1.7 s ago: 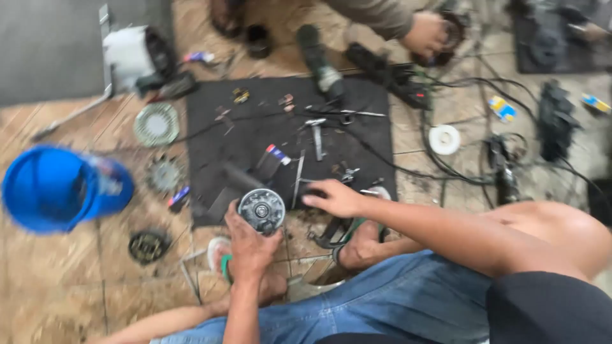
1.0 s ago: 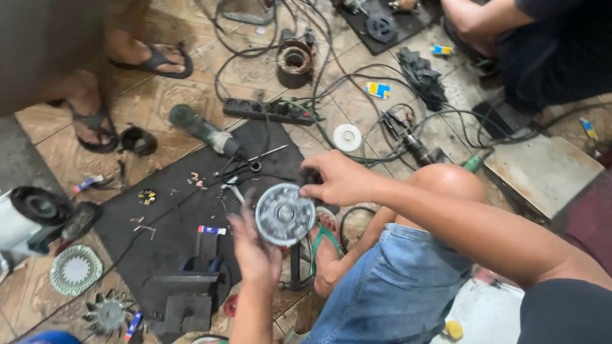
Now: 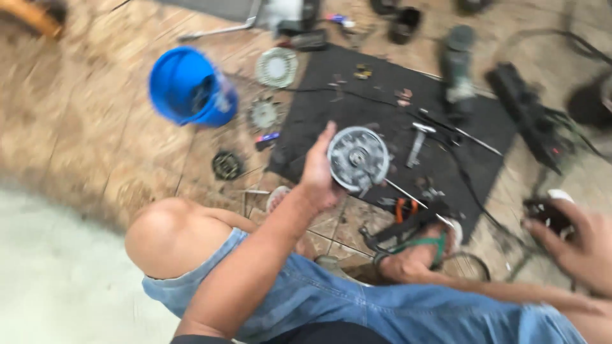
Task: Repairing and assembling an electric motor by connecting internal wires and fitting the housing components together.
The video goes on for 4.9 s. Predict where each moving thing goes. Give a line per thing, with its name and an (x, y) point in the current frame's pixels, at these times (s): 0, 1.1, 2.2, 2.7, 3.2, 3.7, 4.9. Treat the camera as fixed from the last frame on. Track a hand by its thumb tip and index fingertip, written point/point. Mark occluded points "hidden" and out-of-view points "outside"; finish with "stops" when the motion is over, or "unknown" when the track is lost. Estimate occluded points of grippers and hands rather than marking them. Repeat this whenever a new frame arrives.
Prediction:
round silver motor rotor: (358, 159) (434, 186) (373, 150) (395, 163) (441, 206) (436, 202) (433, 202)
left hand: (331, 123)/(375, 132) (421, 148)/(459, 166) (352, 121)/(391, 125) (378, 133)/(418, 141) (431, 167)/(454, 185) (430, 170)/(462, 188) (425, 168)/(459, 183)
right hand: (531, 228)/(540, 212) outside outside outside (512, 220)/(521, 203) (512, 218)/(521, 204) (520, 244)/(523, 228)

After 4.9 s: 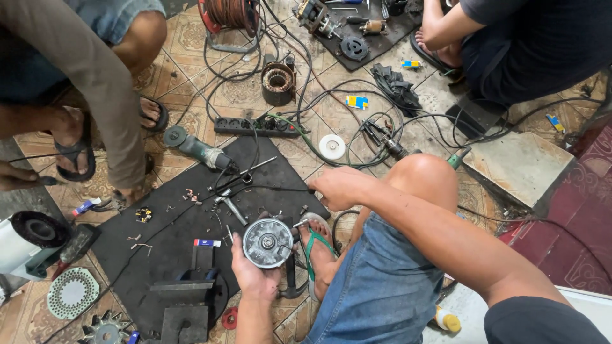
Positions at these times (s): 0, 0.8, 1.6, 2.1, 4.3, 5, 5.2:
round silver motor rotor: (268, 243) (276, 247) (278, 248) (271, 244) (241, 241) (241, 271) (258, 265)
left hand: (236, 235)/(264, 215) (238, 238)/(263, 227) (243, 239)/(272, 220) (233, 238)/(265, 218) (203, 235)/(226, 220) (202, 273)/(231, 247) (219, 263)/(243, 246)
right hand: (328, 201)/(319, 191) (319, 210)/(321, 200) (320, 209)/(321, 200) (321, 209)/(321, 199) (392, 52)/(433, 41) (283, 195)/(298, 165) (278, 219)/(267, 220)

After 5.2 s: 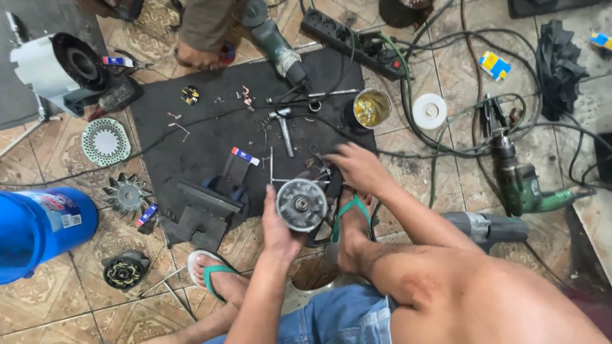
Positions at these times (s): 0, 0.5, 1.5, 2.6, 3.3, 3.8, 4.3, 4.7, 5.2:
round silver motor rotor: (301, 204) (307, 198) (312, 200) (304, 191) (304, 167) (304, 163) (294, 161) (301, 166) (309, 167)
thin metal applicator tool: hidden hidden hidden (376, 107) (337, 157) (331, 155) (322, 174) (324, 170) (338, 149)
left hand: (265, 183)/(295, 177) (274, 177)/(299, 175) (277, 178)/(313, 171) (268, 171)/(306, 161) (261, 143)/(297, 136) (260, 141)/(291, 136) (259, 154)/(284, 122) (279, 166)/(291, 124) (278, 162)/(303, 126)
right hand: (340, 161)/(328, 155) (325, 159)/(329, 160) (382, 116)/(378, 110) (387, 115)/(388, 107) (343, 149)/(340, 149) (338, 156)/(333, 156) (332, 182)/(326, 170) (337, 171)/(332, 162) (344, 155)/(340, 141)

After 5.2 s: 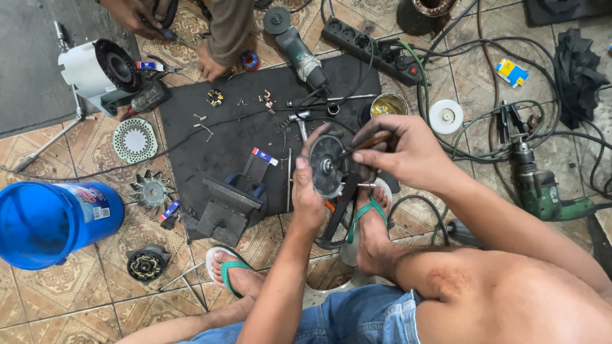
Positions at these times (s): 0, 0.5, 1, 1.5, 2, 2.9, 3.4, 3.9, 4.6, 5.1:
thin metal applicator tool: (356, 149) (354, 150) (357, 163) (352, 172) (351, 172) (355, 151) (353, 155) (352, 154) (356, 152) (360, 155)
left hand: (297, 159)/(323, 126) (294, 160)/(323, 126) (280, 144)/(313, 130) (285, 137)/(315, 127) (283, 144)/(321, 125) (292, 149)/(333, 129) (286, 148)/(329, 128) (287, 148)/(331, 130) (296, 145)/(341, 131) (292, 139)/(329, 130)
right hand: (361, 155)/(357, 141) (361, 151)/(364, 142) (360, 165)/(363, 160) (359, 170)/(353, 169) (356, 172)/(351, 168) (360, 154)/(358, 144) (367, 149)/(370, 141) (364, 148)/(366, 140) (368, 142)/(371, 135) (376, 150)/(379, 142)

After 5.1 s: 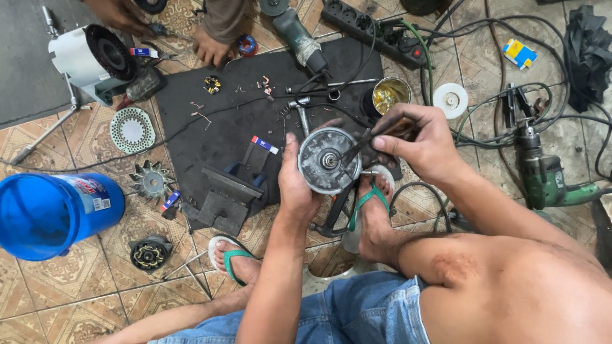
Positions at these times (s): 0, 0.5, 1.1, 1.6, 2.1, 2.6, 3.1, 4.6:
round silver motor rotor: (330, 161) (328, 158) (322, 157) (325, 158) (326, 159) (288, 165) (204, 154) (212, 170)
thin metal applicator tool: (360, 146) (359, 161) (361, 160) (359, 147) (357, 141) hidden hidden hidden
left hand: (290, 132)/(328, 121) (289, 136)/(331, 121) (286, 138)/(319, 120) (288, 137)/(319, 120) (288, 134)/(319, 121) (242, 152)/(283, 135) (181, 175)/(185, 136) (171, 226)/(178, 219)
right hand: (376, 141)/(379, 132) (361, 163)/(360, 161) (368, 161)/(368, 161) (374, 143)/(376, 136) (376, 134)/(379, 127) (433, 149)/(445, 130) (256, 206)/(180, 117) (228, 189)/(221, 132)

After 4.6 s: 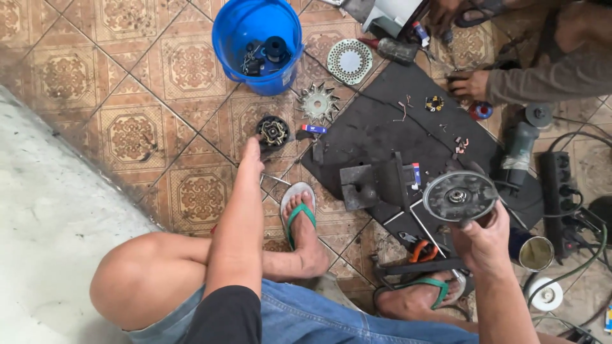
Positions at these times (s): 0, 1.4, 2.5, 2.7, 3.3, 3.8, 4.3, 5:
round silver motor rotor: (459, 197) (403, 252) (403, 252) (403, 252) (403, 252) (403, 252) (403, 252) hidden
dark motor housing with brass terminals: (273, 133) (439, 232) (528, 287) (536, 268) (373, 233) (360, 209) (353, 199) (449, 250)
left hand: (259, 135)/(266, 136) (411, 164)/(419, 163) (418, 146)/(461, 212) (382, 182)/(465, 185) (331, 196)/(372, 185) (325, 191)/(356, 177) (340, 186)/(354, 167) (428, 248)/(439, 217)
right hand: (465, 228)/(470, 170) (476, 216)/(488, 155) (513, 334)/(482, 209) (482, 314)/(536, 173) (484, 202)/(496, 125) (356, 220)/(360, 184) (398, 238)/(419, 171) (462, 291)/(499, 185)

